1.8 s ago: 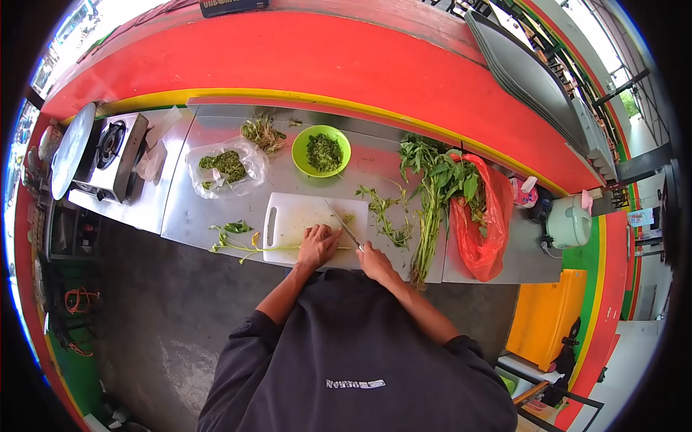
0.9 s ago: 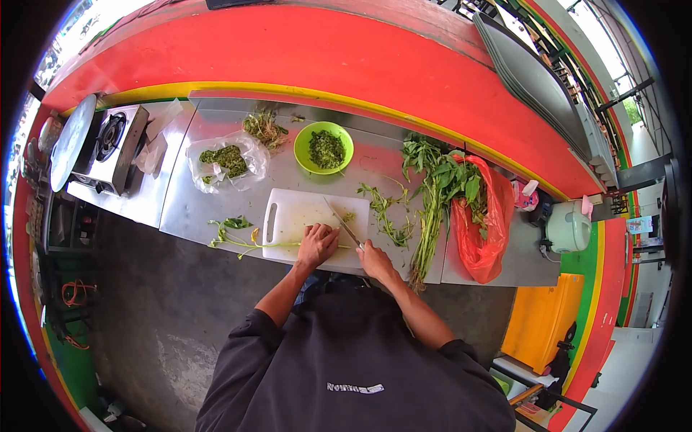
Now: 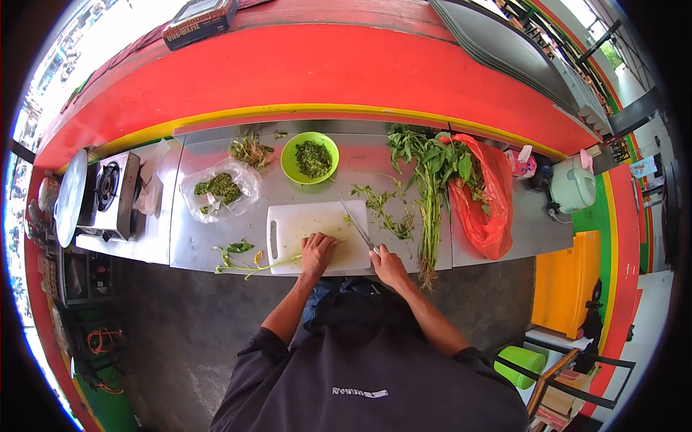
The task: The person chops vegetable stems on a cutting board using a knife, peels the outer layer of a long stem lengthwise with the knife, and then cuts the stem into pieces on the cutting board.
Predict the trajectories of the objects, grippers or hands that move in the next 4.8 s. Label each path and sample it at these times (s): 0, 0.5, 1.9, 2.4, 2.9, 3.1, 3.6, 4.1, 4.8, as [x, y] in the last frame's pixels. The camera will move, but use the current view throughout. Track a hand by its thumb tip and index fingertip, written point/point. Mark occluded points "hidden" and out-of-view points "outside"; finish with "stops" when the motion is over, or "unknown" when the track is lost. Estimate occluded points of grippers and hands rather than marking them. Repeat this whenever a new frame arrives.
large kitchen knife: [361, 231] [356, 235] [342, 246] [336, 266] [334, 268] [331, 268] [330, 269] [303, 280] [301, 286]
long green vegetable stem: [283, 261] [278, 257] [314, 263] [314, 257] [306, 274] [295, 279] [286, 276] stops
left hand: [338, 244]/[337, 242] [335, 240]/[333, 235] [311, 317]/[315, 316] [313, 316]/[306, 310] [300, 327]/[304, 320] [294, 331]/[300, 323] [297, 323]/[301, 320] [300, 326]/[302, 321] [294, 326]/[295, 322]
right hand: [371, 253]/[380, 253] [364, 259]/[371, 260] [355, 273]/[362, 271] [344, 285]/[346, 294] [337, 286]/[342, 294] [335, 288]/[338, 296] [332, 290]/[336, 298] [313, 299]/[317, 309] [308, 303]/[312, 312]

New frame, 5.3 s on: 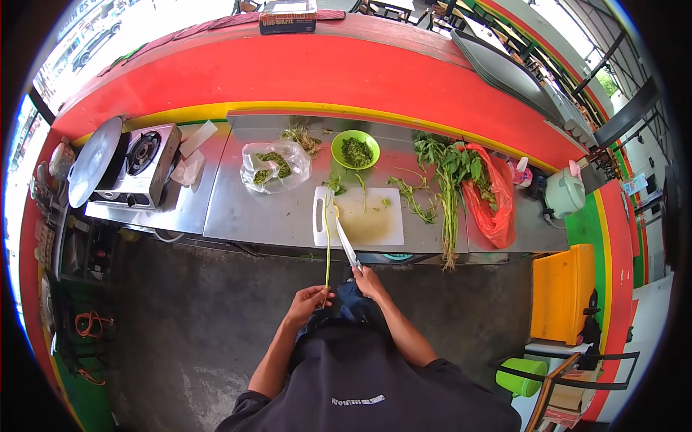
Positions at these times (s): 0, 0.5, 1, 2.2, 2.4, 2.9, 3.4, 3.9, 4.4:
large kitchen knife: [348, 248] [342, 241] [340, 246] [350, 243] [351, 240] [356, 236] [354, 247] stops
left hand: [325, 289]/[330, 290] [331, 302]/[334, 301] [330, 297]/[332, 296] [327, 266]/[325, 255] [327, 266]/[327, 258] [328, 268]/[325, 262] [327, 274]/[325, 269] stops

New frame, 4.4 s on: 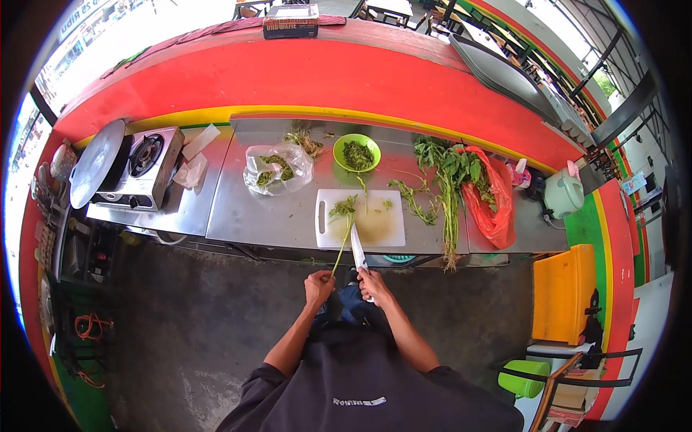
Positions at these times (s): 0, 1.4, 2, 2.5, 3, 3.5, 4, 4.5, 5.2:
large kitchen knife: [358, 251] [364, 252] [361, 251] [380, 221] [374, 222] [324, 245] [365, 222] [374, 233] [395, 228]
long green vegetable stem: [339, 255] [334, 260] [336, 262] [325, 233] [337, 198] [322, 183] [273, 206] [310, 202] [349, 219]
bunch of leafy stem tips: hidden hidden hidden [342, 214] [342, 205] [293, 208] [284, 224] [298, 215] [298, 215]
left hand: [333, 277]/[331, 273] [322, 287]/[320, 283] [325, 293]/[323, 290] [326, 253]/[322, 254] [348, 217]/[337, 212] [320, 207]/[317, 202] [289, 228]/[277, 225] [315, 226]/[311, 215] [343, 218]/[339, 210]
right hand: [360, 268]/[360, 279] [370, 267]/[378, 271] [369, 268]/[377, 271] [381, 238]/[386, 245] [377, 242]/[382, 247] [322, 251]/[328, 252] [363, 241]/[366, 247] [368, 257]/[371, 264] [383, 263]/[384, 264]

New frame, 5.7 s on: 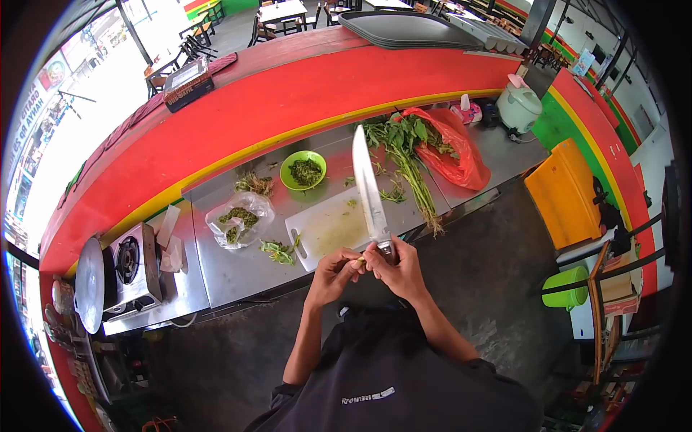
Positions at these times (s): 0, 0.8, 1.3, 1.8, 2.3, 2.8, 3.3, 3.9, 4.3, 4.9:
large kitchen knife: [371, 200] [420, 198] [442, 187] [439, 189] [433, 195] [429, 196] [424, 194] [425, 197] stops
long green vegetable stem: [355, 259] [419, 214] [443, 205] [438, 209] [435, 211] [432, 204] [429, 203] [433, 211] stops
left hand: [359, 263]/[365, 262] [419, 213]/[422, 210] [441, 204]/[444, 202] [438, 209]/[438, 206] [437, 214]/[437, 207] [433, 208]/[435, 203] [431, 207]/[431, 203] [432, 215]/[432, 212] [429, 215]/[430, 214] [426, 214]/[428, 213]
right hand: [366, 256]/[369, 254] [446, 239]/[438, 228] [465, 227]/[458, 218] [462, 229]/[452, 223] [454, 235]/[446, 230] [450, 236]/[444, 230] [449, 232]/[441, 231] [448, 236]/[441, 236] [445, 241]/[439, 241] [446, 239]/[439, 241]

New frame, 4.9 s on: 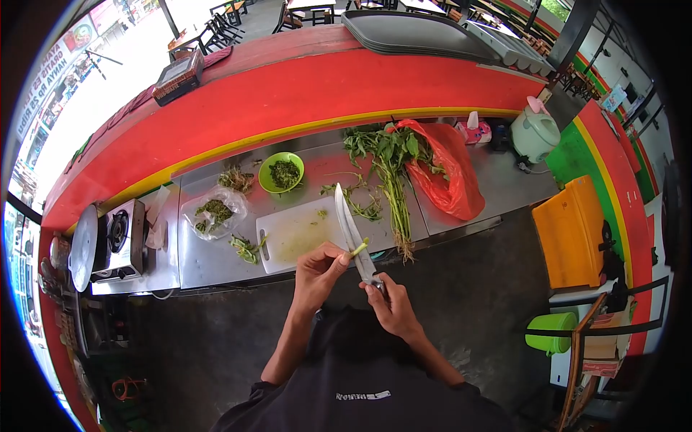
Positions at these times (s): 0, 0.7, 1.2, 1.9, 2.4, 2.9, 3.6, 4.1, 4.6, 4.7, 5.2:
large kitchen knife: [354, 239] [347, 242] [347, 244] [346, 244] [344, 249] [334, 255] [293, 271] [260, 284] [256, 285] [252, 285] [247, 286]
long green vegetable stem: [353, 254] [346, 248] [347, 247] [348, 251] [344, 253] [332, 261] [286, 273] [257, 292] [250, 288] stops
left hand: [348, 258]/[352, 257] [342, 253]/[346, 255] [343, 251]/[346, 252] [344, 257]/[346, 253] [339, 261]/[343, 259] [327, 272]/[331, 269] [281, 282]/[287, 282] [254, 302]/[257, 303] [247, 300]/[251, 300] [249, 303]/[252, 304] [244, 305]/[247, 306]
right hand: [369, 288]/[364, 287] [362, 291]/[360, 290] [364, 293]/[361, 293] [362, 293]/[361, 293] [360, 296]/[360, 296] [351, 301]/[350, 303] [308, 317]/[310, 317] [273, 330]/[277, 330] [271, 325]/[276, 326] [268, 325]/[273, 326] [262, 326]/[270, 325]

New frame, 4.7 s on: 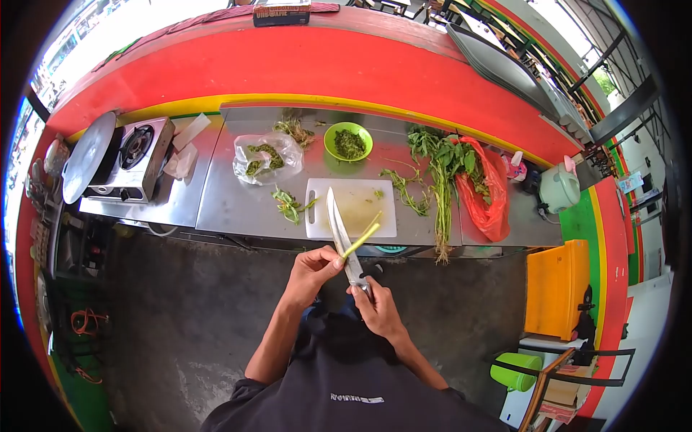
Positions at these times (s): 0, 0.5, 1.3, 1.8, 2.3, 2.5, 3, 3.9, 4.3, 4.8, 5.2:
large kitchen knife: [344, 242] [337, 241] [335, 236] [329, 243] [325, 247] [324, 247] [323, 249] [330, 247] [327, 252] [332, 248] [334, 249]
long green vegetable stem: [349, 249] [346, 250] [348, 251] [343, 245] [340, 236] [343, 241] [342, 234] [349, 224] [353, 222] [369, 229] [370, 226]
left hand: [341, 261]/[344, 262] [337, 263]/[340, 264] [333, 266]/[336, 266] [330, 263]/[332, 264] [324, 260]/[326, 261] [323, 264]/[326, 265] [322, 265]/[326, 265] [329, 262]/[332, 263] [327, 260]/[330, 262] [336, 269]/[336, 272] [336, 265]/[338, 266]
right hand: [355, 289]/[353, 292] [347, 290]/[349, 290] [346, 285]/[345, 288] [341, 291]/[343, 291] [337, 293]/[341, 291] [337, 293]/[341, 291] [338, 294]/[340, 295] [345, 291]/[349, 291] [341, 295]/[346, 297] [345, 293]/[348, 294] [347, 293]/[350, 294]

